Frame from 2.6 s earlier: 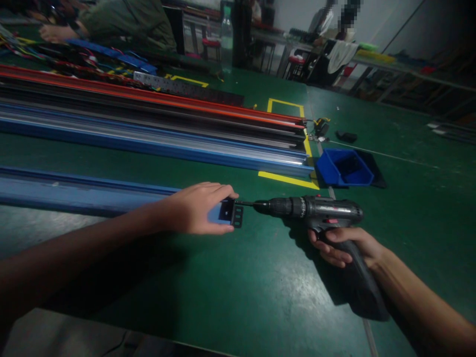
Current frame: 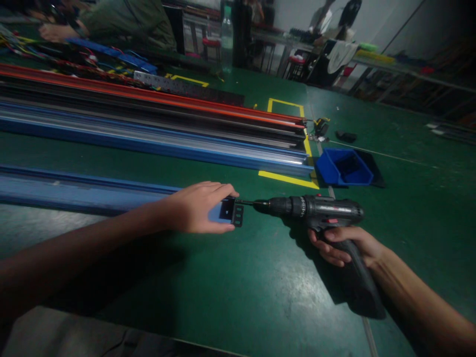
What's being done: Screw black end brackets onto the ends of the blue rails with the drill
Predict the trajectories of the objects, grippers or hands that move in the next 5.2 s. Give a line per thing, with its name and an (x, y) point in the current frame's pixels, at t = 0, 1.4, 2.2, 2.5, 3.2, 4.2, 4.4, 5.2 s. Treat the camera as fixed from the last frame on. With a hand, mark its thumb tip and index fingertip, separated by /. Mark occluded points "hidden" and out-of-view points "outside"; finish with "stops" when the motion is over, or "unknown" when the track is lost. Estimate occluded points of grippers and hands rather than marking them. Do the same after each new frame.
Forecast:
black cordless drill: (321, 215) (316, 210) (312, 209) stops
left hand: (231, 227)/(235, 201) (225, 225)/(223, 201) (225, 222)/(220, 199) stops
right hand: (326, 237)/(313, 238) (321, 232)/(306, 232) (318, 230)/(303, 230) stops

